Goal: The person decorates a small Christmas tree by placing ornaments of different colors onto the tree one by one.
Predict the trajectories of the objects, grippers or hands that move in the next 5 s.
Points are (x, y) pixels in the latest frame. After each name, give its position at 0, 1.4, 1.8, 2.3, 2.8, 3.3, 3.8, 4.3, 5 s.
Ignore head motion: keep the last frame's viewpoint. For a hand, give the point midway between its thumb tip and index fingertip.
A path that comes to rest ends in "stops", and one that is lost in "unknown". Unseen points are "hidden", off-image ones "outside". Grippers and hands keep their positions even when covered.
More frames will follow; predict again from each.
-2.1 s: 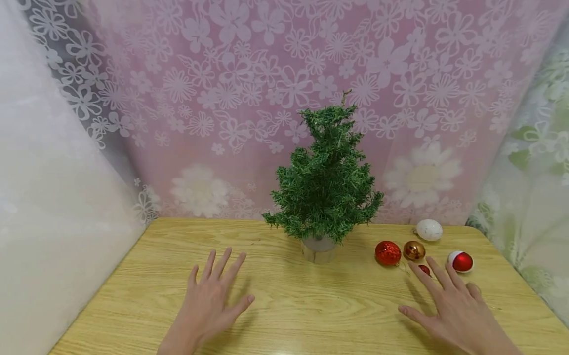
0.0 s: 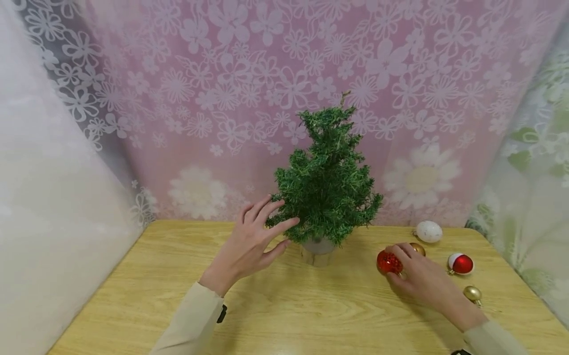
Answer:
large red textured ball ornament: (389, 261) (410, 256) (412, 255) (405, 258) (398, 258) (387, 257) (373, 258) (362, 261) (355, 266)
left hand: (300, 231) (297, 233) (295, 234) (295, 234) (296, 233) (298, 228) (303, 230) (329, 260) (332, 268)
right hand: (391, 262) (413, 260) (419, 258) (411, 259) (407, 259) (396, 257) (383, 257) (371, 261) (362, 270)

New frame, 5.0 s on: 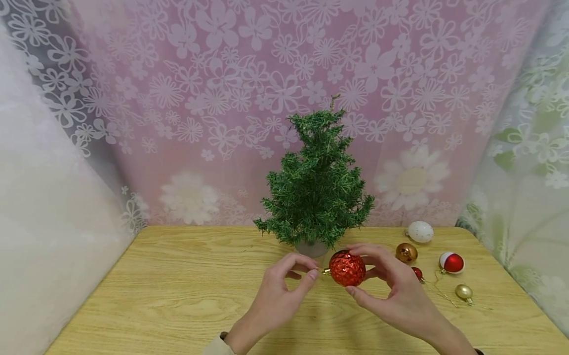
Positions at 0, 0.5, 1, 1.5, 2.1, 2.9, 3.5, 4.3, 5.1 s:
large red textured ball ornament: (347, 268) (353, 276) (358, 290) (356, 291) (318, 288) (320, 265) (316, 241) (308, 212) (307, 202)
left hand: (324, 270) (320, 274) (322, 278) (328, 280) (324, 279) (318, 243) (309, 216) (304, 182) (304, 171)
right hand: (355, 271) (351, 280) (348, 288) (338, 289) (342, 280) (332, 245) (328, 218) (322, 185) (319, 172)

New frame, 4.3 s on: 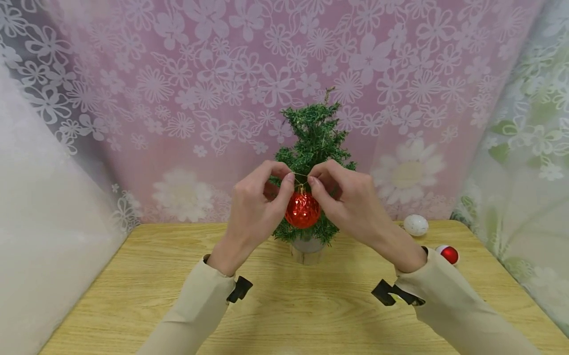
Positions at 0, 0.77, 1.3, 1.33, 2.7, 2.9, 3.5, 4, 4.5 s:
large red textured ball ornament: (302, 210) (302, 199) (303, 200) (303, 200) (279, 199) stops
left hand: (298, 178) (298, 167) (301, 174) (300, 173) (315, 173) (314, 177) (308, 182) (299, 180) (295, 180)
right hand: (317, 182) (314, 168) (312, 174) (312, 174) (407, 203) (414, 210) (424, 225) (423, 236) (407, 247)

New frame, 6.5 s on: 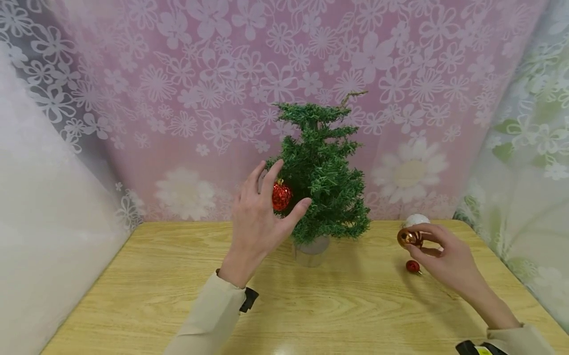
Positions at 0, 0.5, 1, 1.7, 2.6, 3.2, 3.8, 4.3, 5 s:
shiny copper ball ornament: (410, 238) (410, 240) (402, 242) (390, 239) (379, 235) (374, 233) (372, 235) (364, 243) (363, 249)
left hand: (301, 180) (300, 180) (300, 180) (300, 179) (298, 179) (299, 179) (328, 235) (344, 251) (338, 248)
right hand: (410, 240) (412, 241) (408, 244) (399, 244) (388, 242) (383, 238) (382, 240) (377, 245) (374, 245)

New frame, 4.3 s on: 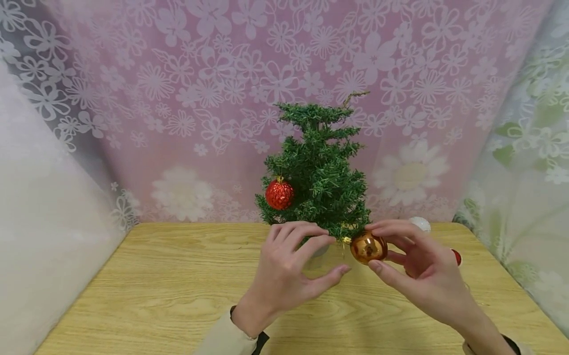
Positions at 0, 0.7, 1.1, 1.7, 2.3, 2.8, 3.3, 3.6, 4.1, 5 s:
shiny copper ball ornament: (368, 248) (368, 254) (371, 257) (369, 260) (370, 273) (365, 278) (338, 281) (347, 291) (329, 283) (332, 247)
left hand: (346, 255) (339, 252) (330, 252) (328, 253) (331, 258) (336, 264) (335, 267) (330, 267) (324, 256) (320, 220)
right hand: (380, 248) (377, 248) (375, 253) (364, 257) (360, 270) (345, 275) (352, 270) (349, 272) (342, 263) (340, 223)

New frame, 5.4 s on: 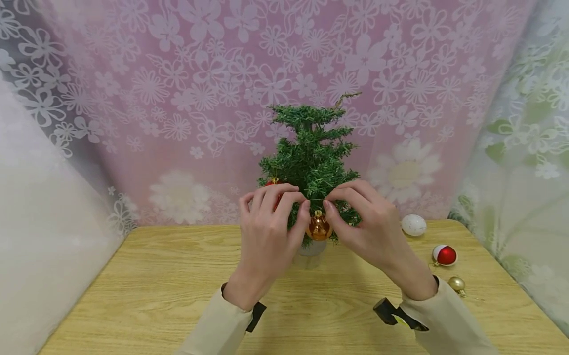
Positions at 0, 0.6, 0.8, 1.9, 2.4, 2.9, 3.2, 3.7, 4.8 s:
left hand: (311, 203) (310, 195) (312, 198) (316, 193) (307, 196) (300, 196) (298, 195) (289, 191) (280, 187)
right hand: (331, 204) (327, 194) (328, 200) (391, 220) (400, 235) (399, 253) (403, 261) (407, 271) (410, 261)

